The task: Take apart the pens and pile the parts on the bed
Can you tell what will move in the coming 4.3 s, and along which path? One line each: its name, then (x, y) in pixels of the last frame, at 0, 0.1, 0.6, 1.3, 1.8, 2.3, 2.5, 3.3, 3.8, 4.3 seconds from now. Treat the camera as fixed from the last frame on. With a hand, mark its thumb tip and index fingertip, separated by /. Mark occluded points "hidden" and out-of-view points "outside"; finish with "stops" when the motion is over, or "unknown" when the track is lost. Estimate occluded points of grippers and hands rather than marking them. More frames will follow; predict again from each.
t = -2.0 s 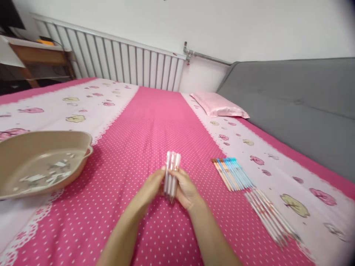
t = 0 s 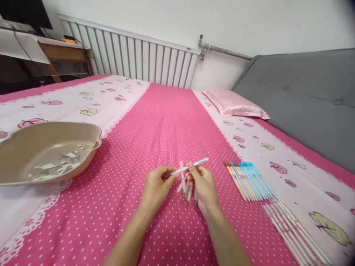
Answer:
left hand: (179, 174)/(179, 173) (179, 174)/(179, 173) (176, 169)/(178, 180) (173, 167)/(174, 180) (176, 169)/(174, 172) (178, 172)/(174, 167) (175, 168)/(174, 176) (176, 170)/(175, 175) (167, 163)/(168, 179) (165, 163)/(165, 180)
right hand: (189, 163)/(189, 170) (188, 164)/(189, 170) (188, 164)/(188, 169) (190, 164)/(190, 159) (190, 163)/(190, 158) (190, 163)/(190, 158) (190, 163)/(190, 158) (190, 163)/(191, 158) (201, 160)/(201, 159) (207, 159)/(205, 161)

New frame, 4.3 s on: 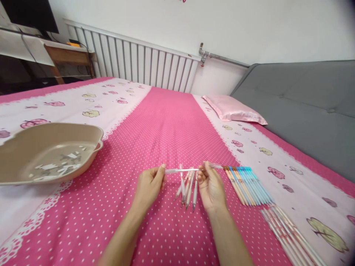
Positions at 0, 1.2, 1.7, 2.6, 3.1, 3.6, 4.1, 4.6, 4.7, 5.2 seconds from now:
pale pink pen: (194, 169) (168, 174) stops
pale pink pen: (183, 183) (176, 183) (181, 171) (184, 171) (188, 167) stops
left hand: (166, 166)/(165, 183) (164, 179)/(161, 188) (178, 181)/(174, 182) (176, 172)/(180, 188) (173, 169)/(174, 181) (176, 172)/(174, 175) (177, 176)/(173, 170) (172, 170)/(172, 178) (177, 175)/(173, 170) (168, 164)/(170, 184)
right hand: (206, 163)/(205, 165) (175, 183)/(178, 188) (179, 171)/(178, 175) (187, 166)/(181, 167) (191, 165)/(185, 163) (192, 165)/(187, 163) (192, 165)/(187, 163) (192, 165)/(187, 163) (192, 165)/(187, 164) (195, 164)/(190, 163)

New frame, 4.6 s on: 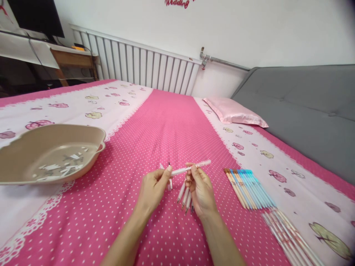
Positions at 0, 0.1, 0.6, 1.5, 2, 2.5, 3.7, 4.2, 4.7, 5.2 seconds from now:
pale pink pen: (189, 168) (188, 168) (190, 168) (198, 165) (177, 172) (171, 177) (171, 177) hidden hidden hidden
pale pink pen: (182, 190) (182, 190) (182, 190) (182, 190) (182, 190) (186, 185) (187, 183) (185, 170) stops
left hand: (173, 171)/(173, 180) (178, 177)/(174, 171) (169, 166)/(171, 186) (156, 167)/(156, 179) (163, 179)/(161, 182) (162, 179)/(158, 181) (167, 176)/(168, 175) (180, 183)/(180, 178) (177, 179)/(177, 180) (179, 178)/(175, 174)
right hand: (193, 167)/(188, 165) (193, 167)/(188, 166) (196, 166)/(191, 165) (195, 166)/(190, 167) (173, 178)/(174, 188) (186, 181)/(191, 183) (183, 186)/(188, 190) (182, 172)/(180, 177) (184, 170)/(181, 172) (187, 168)/(183, 168)

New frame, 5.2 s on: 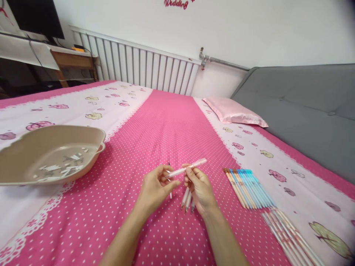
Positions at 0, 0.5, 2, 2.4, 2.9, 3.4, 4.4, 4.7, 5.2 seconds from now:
pale pink pen: (186, 168) (186, 168) (186, 168) (190, 165) (213, 165) (183, 169) (178, 175) stops
pale pink pen: (185, 196) (185, 196) (185, 196) (185, 196) (185, 196) (185, 196) (184, 178) (184, 173) (186, 172)
left hand: (178, 178)/(175, 174) (176, 175)/(174, 175) (177, 175)/(177, 173) (165, 166)/(168, 181) (162, 166)/(163, 180) (161, 175)/(159, 176) (167, 174)/(165, 178) (180, 185)/(179, 182) (176, 179)/(176, 177)
right hand: (187, 168)/(182, 168) (189, 167)/(184, 167) (188, 168)/(185, 167) (198, 164)/(193, 164) (212, 161)/(208, 161) (177, 173)/(173, 177) unknown

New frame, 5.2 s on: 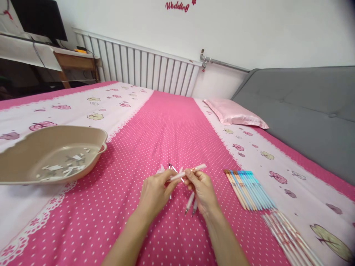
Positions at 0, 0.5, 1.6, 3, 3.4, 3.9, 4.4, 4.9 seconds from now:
pale pink pen: (187, 173) (187, 172) (189, 169) (193, 167) (209, 166) (186, 170) (176, 174) (176, 174)
pale pink pen: (190, 201) (190, 201) (190, 201) (190, 201) (190, 201) (190, 201) (190, 201) (194, 187)
left hand: (177, 180)/(177, 178) (172, 171)/(175, 191) (171, 169)/(171, 186) (169, 167)/(169, 183) (162, 166)/(162, 180) (156, 175)/(156, 176) (161, 177)/(159, 178) (165, 174)/(163, 178)
right hand: (186, 169)/(185, 174) (185, 171)/(183, 169) (190, 168)/(188, 167) (202, 164)/(199, 163) (208, 163)/(205, 164) (178, 174)/(177, 176) (191, 175)/(193, 182) (190, 178)/(197, 192)

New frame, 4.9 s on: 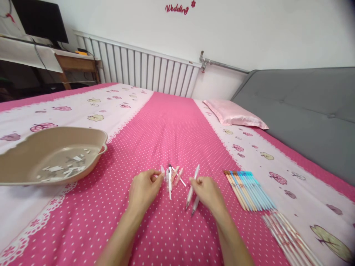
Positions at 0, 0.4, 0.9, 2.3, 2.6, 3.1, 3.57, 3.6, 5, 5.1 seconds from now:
pale pink pen: (192, 188) (190, 169) (192, 169) (190, 169) (191, 168) (191, 168) (190, 168) (190, 168) (191, 172) (186, 175)
left hand: (165, 174)/(163, 179) (179, 183)/(178, 181) (179, 177)/(180, 192) (179, 179)/(175, 173) (173, 171)/(174, 186) (175, 174)/(174, 184) (178, 177)/(176, 174) (177, 176)/(175, 177) (158, 175)/(153, 178) (157, 175)/(151, 177)
right hand: (189, 179)/(197, 193) (188, 169)/(184, 173) (189, 170)/(185, 171) (190, 168)/(186, 167) (190, 168)/(185, 167) (191, 168)/(186, 167) (191, 167)/(186, 167) (191, 167)/(187, 167) (188, 172)/(190, 184) (189, 173)/(193, 186)

